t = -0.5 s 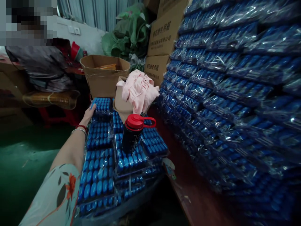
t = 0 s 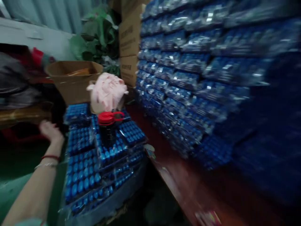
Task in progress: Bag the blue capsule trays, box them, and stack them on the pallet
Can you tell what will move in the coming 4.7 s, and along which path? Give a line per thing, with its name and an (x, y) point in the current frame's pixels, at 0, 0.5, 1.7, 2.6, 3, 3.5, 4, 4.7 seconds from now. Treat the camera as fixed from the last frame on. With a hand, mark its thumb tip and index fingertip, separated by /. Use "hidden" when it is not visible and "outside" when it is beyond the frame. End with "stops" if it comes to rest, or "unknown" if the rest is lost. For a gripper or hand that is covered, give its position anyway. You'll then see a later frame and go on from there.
tray of blue capsules: (213, 151) (213, 151) (219, 148) (221, 155) (223, 161) outside outside outside

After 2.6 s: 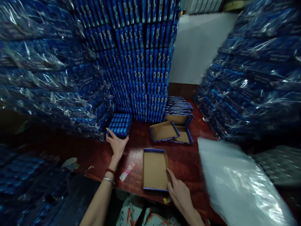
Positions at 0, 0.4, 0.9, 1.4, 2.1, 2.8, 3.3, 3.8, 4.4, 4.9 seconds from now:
tray of blue capsules: (119, 124) (120, 128) (152, 155) (165, 168) (162, 172) (164, 171) (162, 173) stops
shallow blue cardboard box: (155, 169) (162, 173) (162, 173) hidden hidden hidden hidden hidden hidden hidden
shallow blue cardboard box: (164, 131) (164, 131) (164, 131) (164, 131) (164, 131) (164, 131) (166, 130) (177, 129) stops
clear plastic bag: hidden hidden hidden hidden hidden hidden (245, 187) (240, 186) (246, 187) (213, 169)
left hand: (127, 135)/(106, 129) (128, 138)/(107, 132) (154, 175)/(134, 156) (163, 190)/(151, 170) (159, 194)/(149, 172) (164, 166)/(162, 152) (154, 142)/(154, 137) (172, 135)/(172, 132) (209, 166)/(216, 166) (196, 152)/(200, 148)
right hand: (171, 180)/(167, 168) (138, 120)/(136, 118) (161, 138)/(160, 138) (172, 151)/(170, 151) (168, 153)/(165, 152) (170, 164)/(172, 151) (219, 186)/(217, 178) (235, 185)/(237, 191) (235, 170)/(234, 172) (215, 156)/(212, 160)

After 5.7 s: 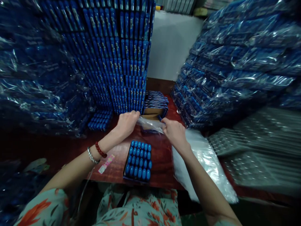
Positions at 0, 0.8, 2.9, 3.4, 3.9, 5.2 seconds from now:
tray of blue capsules: (138, 161) (141, 175) (141, 174) (143, 145) (145, 132) (138, 133)
clear plastic bag: (151, 127) (144, 140) (141, 161) (145, 149) (145, 125) (139, 125)
left hand: (133, 116)/(136, 117) (130, 152)/(133, 151) unknown
right hand: (165, 125)/(162, 122) (152, 153)/(149, 156) (156, 199)/(154, 191) (167, 151)/(162, 150) (164, 113)/(164, 118) (222, 87)/(220, 85)

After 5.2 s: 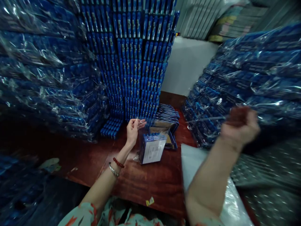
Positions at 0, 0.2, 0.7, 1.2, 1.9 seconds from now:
tray of blue capsules: (152, 148) (152, 147) (152, 149) (153, 149) (149, 157)
clear plastic bag: (153, 139) (154, 138) (158, 142) (157, 147) (150, 155)
thin adhesive backing strip: (207, 119) (195, 145) hidden hidden hidden
left hand: (139, 119)/(140, 122) (138, 118)/(139, 121) (149, 147)/(152, 148) (144, 157)/(151, 158) (136, 144)/(135, 142)
right hand: (243, 112)/(241, 111) (208, 147)/(205, 140) (159, 147)/(154, 136) (170, 141)/(171, 147) (164, 150)/(164, 148)

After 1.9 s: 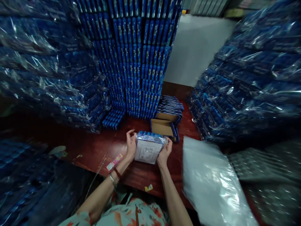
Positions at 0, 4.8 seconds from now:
tray of blue capsules: (149, 148) outside
clear plastic bag: (150, 146) outside
left hand: (136, 135)/(135, 133) outside

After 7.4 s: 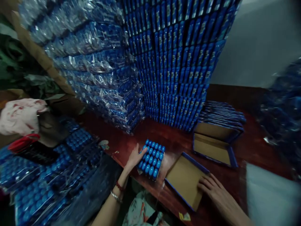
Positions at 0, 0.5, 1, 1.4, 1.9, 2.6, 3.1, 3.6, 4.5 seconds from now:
tray of blue capsules: (151, 158) (149, 160) (188, 173) (188, 179) (185, 184) (191, 192) stops
clear plastic bag: hidden hidden hidden hidden outside outside outside outside (219, 159)
left hand: (147, 148)/(142, 143) (142, 154)/(144, 152) (175, 160)/(177, 152) (182, 156)/(178, 145) (187, 163)/(185, 155) (193, 172)/(197, 166) (263, 205)/(297, 206) (253, 187)/(253, 184) (193, 135)/(196, 137)
right hand: (205, 189)/(195, 185) (151, 148)/(155, 143) (200, 174)/(213, 169) (207, 169)/(215, 162) (199, 165)/(195, 159) outside outside (292, 200)/(265, 187) (250, 160)/(244, 158)

